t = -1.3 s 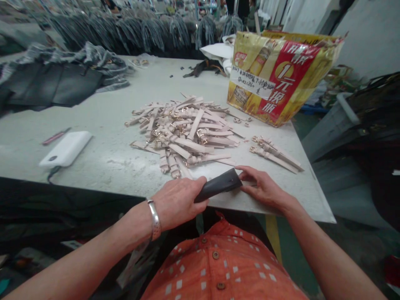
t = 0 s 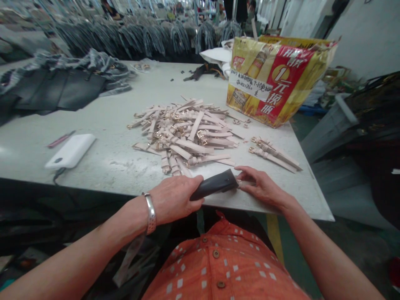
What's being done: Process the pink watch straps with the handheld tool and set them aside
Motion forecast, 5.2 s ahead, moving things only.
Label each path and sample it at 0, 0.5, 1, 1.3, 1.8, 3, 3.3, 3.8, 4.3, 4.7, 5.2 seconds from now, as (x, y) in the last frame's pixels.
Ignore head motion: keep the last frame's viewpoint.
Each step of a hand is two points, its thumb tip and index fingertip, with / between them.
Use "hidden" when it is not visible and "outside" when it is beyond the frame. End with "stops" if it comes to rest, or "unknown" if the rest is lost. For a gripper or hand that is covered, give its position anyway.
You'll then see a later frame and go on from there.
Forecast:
black handheld electric trimmer: (213, 185) (219, 185) (202, 186) (215, 182) (194, 191) (189, 191) (195, 189) (202, 187) (200, 188) (194, 190) (202, 189)
pink strap with buckle: (246, 183) (248, 183) (243, 184) (245, 184) (233, 186) (232, 183) (228, 184) (232, 183) (233, 185) (232, 185) (234, 182)
left hand: (202, 200)/(198, 193) (206, 199)/(203, 192) (190, 201)/(187, 196) (206, 194)/(202, 187) (183, 205)/(179, 201) (177, 207)/(174, 203) (183, 204)/(181, 198) (192, 200)/(189, 197) (188, 203)/(185, 198) (184, 205)/(180, 201) (191, 203)/(188, 199)
right hand: (243, 188)/(236, 169) (243, 188)/(235, 170) (244, 188)/(234, 174) (243, 189)/(234, 171) (237, 185)/(232, 184) (229, 187)/(230, 189) (228, 182)/(229, 186) (229, 178)/(230, 181) (234, 178)/(228, 180) (236, 182)/(228, 180) (236, 182)/(226, 174)

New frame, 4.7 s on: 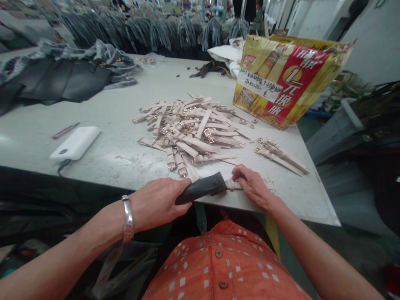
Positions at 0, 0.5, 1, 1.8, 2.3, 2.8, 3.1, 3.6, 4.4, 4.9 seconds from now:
black handheld electric trimmer: (201, 188) (209, 187) (203, 187) (190, 187) (182, 193) (180, 193) (189, 194) (194, 190) (196, 186) (197, 187)
pink strap with buckle: (238, 185) (240, 182) (247, 185) (277, 154) hidden hidden hidden hidden hidden hidden
left hand: (191, 203)/(187, 198) (198, 201)/(195, 196) (192, 201)/(190, 198) (181, 205)/(177, 202) (172, 211)/(169, 205) (170, 213)/(167, 209) (178, 211)/(176, 207) (181, 204)/(178, 203) (184, 200)/(181, 197) (185, 203)/(181, 200)
right hand: (242, 182)/(234, 179) (242, 182)/(232, 173) (254, 184)/(248, 175) (278, 157)/(280, 151) unknown

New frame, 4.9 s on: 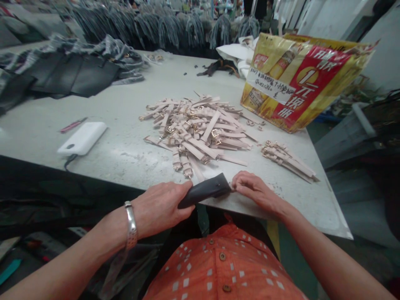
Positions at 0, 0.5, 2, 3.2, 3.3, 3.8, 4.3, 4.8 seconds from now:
black handheld electric trimmer: (204, 190) (206, 189) (218, 192) (209, 169) (204, 173) (203, 189) (205, 202) (217, 192)
pink strap with buckle: (236, 187) (241, 189) (245, 185) (241, 184) (240, 184) (239, 201) (247, 198) (252, 190)
left hand: (192, 206)/(187, 202) (193, 205)/(188, 201) (205, 207)/(201, 202) (203, 184)/(196, 180) (195, 187)/(190, 184) (192, 207)/(186, 203) (192, 219)/(188, 215) (205, 211)/(200, 205)
right hand: (235, 187)/(238, 194) (243, 194)/(237, 190) (241, 179)/(240, 183) (244, 184)/(237, 173) (241, 184)/(238, 180) (243, 200)/(237, 198) (247, 203)/(242, 192) (254, 194)/(250, 186)

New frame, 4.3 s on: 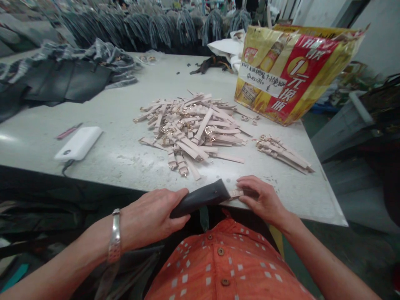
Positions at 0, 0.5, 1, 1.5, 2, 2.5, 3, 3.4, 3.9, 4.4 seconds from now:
black handheld electric trimmer: (200, 198) (211, 189) (175, 198) (177, 199) (177, 195) (168, 196) (188, 201) (197, 195) (188, 194) (162, 190)
pink strap with buckle: (241, 193) (246, 184) (266, 150) (274, 167) stops
pink strap with buckle: hidden hidden (227, 158) (223, 156) (225, 167) (230, 183) (234, 189) (237, 186) (234, 190) (224, 183)
left hand: (187, 215)/(183, 212) (200, 207)/(196, 202) (164, 219)/(164, 215) (166, 219)/(167, 213) (167, 215)/(166, 213) (159, 218)/(154, 219) (176, 221)/(173, 216) (185, 211)/(182, 208) (176, 213)/(174, 208) (153, 213)/(148, 211)
right hand: (243, 197)/(237, 187) (249, 188)/(245, 180) (259, 153)/(262, 143) (218, 157)/(219, 152) (226, 171)/(221, 167) (232, 186)/(225, 180) (231, 192)/(225, 188) (234, 190)/(228, 186) (231, 194)/(226, 189) (221, 186)/(217, 182)

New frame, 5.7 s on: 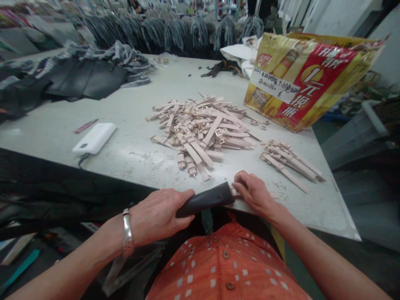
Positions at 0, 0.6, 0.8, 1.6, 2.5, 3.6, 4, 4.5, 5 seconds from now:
black handheld electric trimmer: (205, 200) (209, 198) (209, 195) (199, 188) (195, 197) (201, 184) (222, 194) (227, 189) (219, 195)
pink strap with buckle: (240, 193) (247, 190) (248, 189) (241, 181) (240, 189) (240, 189) (254, 189) stops
left hand: (191, 214)/(189, 212) (197, 212)/(193, 210) (196, 210)/(192, 209) (187, 206)/(183, 204) (183, 214)/(180, 211) (192, 200)/(188, 199) (211, 207)/(206, 201) (216, 202)/(210, 195) (208, 209)/(203, 204)
right hand: (235, 184)/(237, 186) (245, 195)/(237, 184) (245, 195)/(238, 179) (238, 185)/(236, 180) (238, 193)/(233, 186) (244, 194)/(238, 187) (247, 194)/(239, 175) (252, 194)/(243, 170) (251, 194)/(242, 173)

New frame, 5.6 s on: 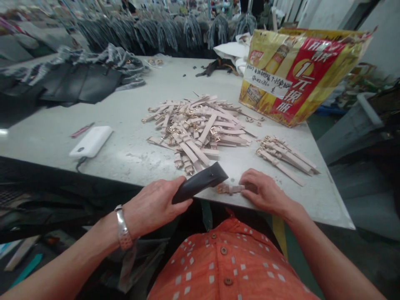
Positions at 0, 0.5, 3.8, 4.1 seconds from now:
black handheld electric trimmer: (199, 182) (198, 203) (182, 196) (162, 192)
left hand: (188, 199)/(183, 197) (187, 220)/(183, 218) (170, 212)/(174, 209) (149, 209)/(155, 209)
right hand: (244, 191)/(240, 188) (245, 197)/(241, 197) (214, 126)/(207, 123) (182, 153)/(186, 139)

